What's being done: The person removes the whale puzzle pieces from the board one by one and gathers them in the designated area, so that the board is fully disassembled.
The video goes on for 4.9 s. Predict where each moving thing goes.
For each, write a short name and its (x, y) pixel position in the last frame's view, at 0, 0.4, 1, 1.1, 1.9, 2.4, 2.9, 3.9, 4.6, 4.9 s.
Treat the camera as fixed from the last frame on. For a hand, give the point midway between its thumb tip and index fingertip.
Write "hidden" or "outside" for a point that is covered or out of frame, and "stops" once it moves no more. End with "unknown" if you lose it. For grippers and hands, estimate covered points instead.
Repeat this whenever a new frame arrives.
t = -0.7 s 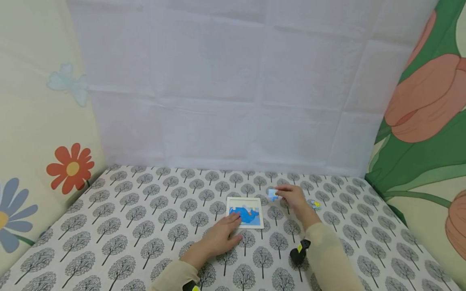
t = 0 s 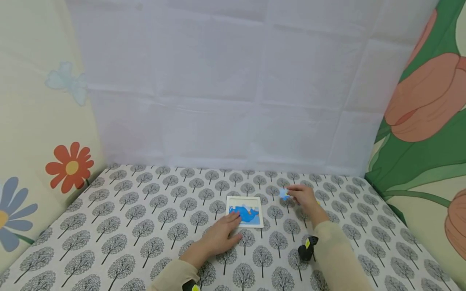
right hand: (272, 188) (273, 192) (273, 194) (273, 194) (273, 194) (273, 194) (273, 191) (249, 199) (243, 206) (242, 208)

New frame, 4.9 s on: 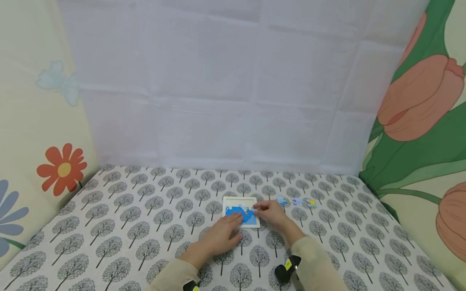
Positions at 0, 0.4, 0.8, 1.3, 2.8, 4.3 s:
blue whale-tail puzzle piece: (250, 212) (251, 212) (250, 212) (250, 212) (250, 210) (277, 203)
right hand: (239, 208) (238, 208) (238, 208) (237, 208) (239, 204) (266, 198)

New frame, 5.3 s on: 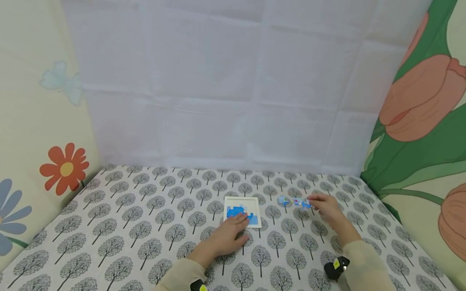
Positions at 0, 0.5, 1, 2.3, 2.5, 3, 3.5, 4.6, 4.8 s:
blue whale-tail puzzle piece: (306, 205) (317, 210) (318, 215) stops
right hand: (292, 198) (304, 204) (306, 209) (305, 208) (305, 208) (305, 208) (305, 207) (301, 195) (297, 193)

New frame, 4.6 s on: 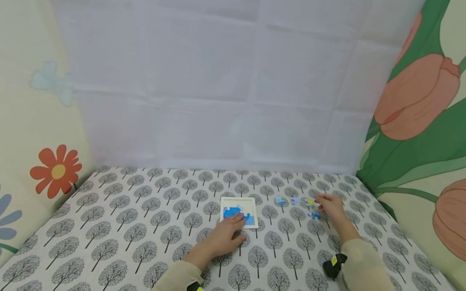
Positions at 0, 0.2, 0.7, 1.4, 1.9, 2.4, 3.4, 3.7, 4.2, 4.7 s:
left hand: (231, 225) (231, 225) (229, 223) (217, 220) stops
right hand: (298, 194) (294, 192) (279, 189) (246, 194) (231, 203) (228, 205) stops

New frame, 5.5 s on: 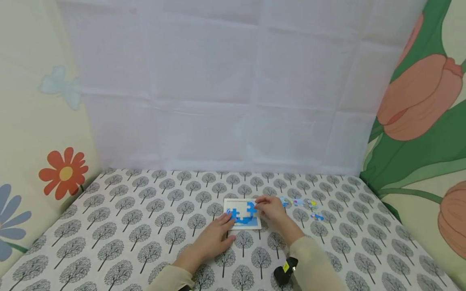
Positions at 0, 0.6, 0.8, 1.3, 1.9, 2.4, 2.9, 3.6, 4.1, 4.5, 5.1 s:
blue whale-body puzzle piece: (251, 208) (280, 207) (288, 208) (299, 210) (302, 213) stops
right hand: (240, 202) (267, 202) (276, 202) (286, 204) (289, 207) (289, 208) (289, 208) (289, 208) (289, 207) (289, 206) (268, 200)

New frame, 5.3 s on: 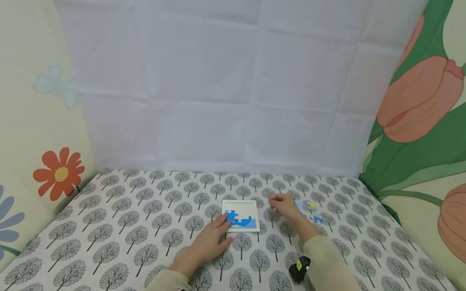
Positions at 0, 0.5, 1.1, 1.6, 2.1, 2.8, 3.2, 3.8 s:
right hand: (254, 200) (230, 202) (221, 209) (219, 210) (219, 209) (220, 209) (220, 208) (225, 204)

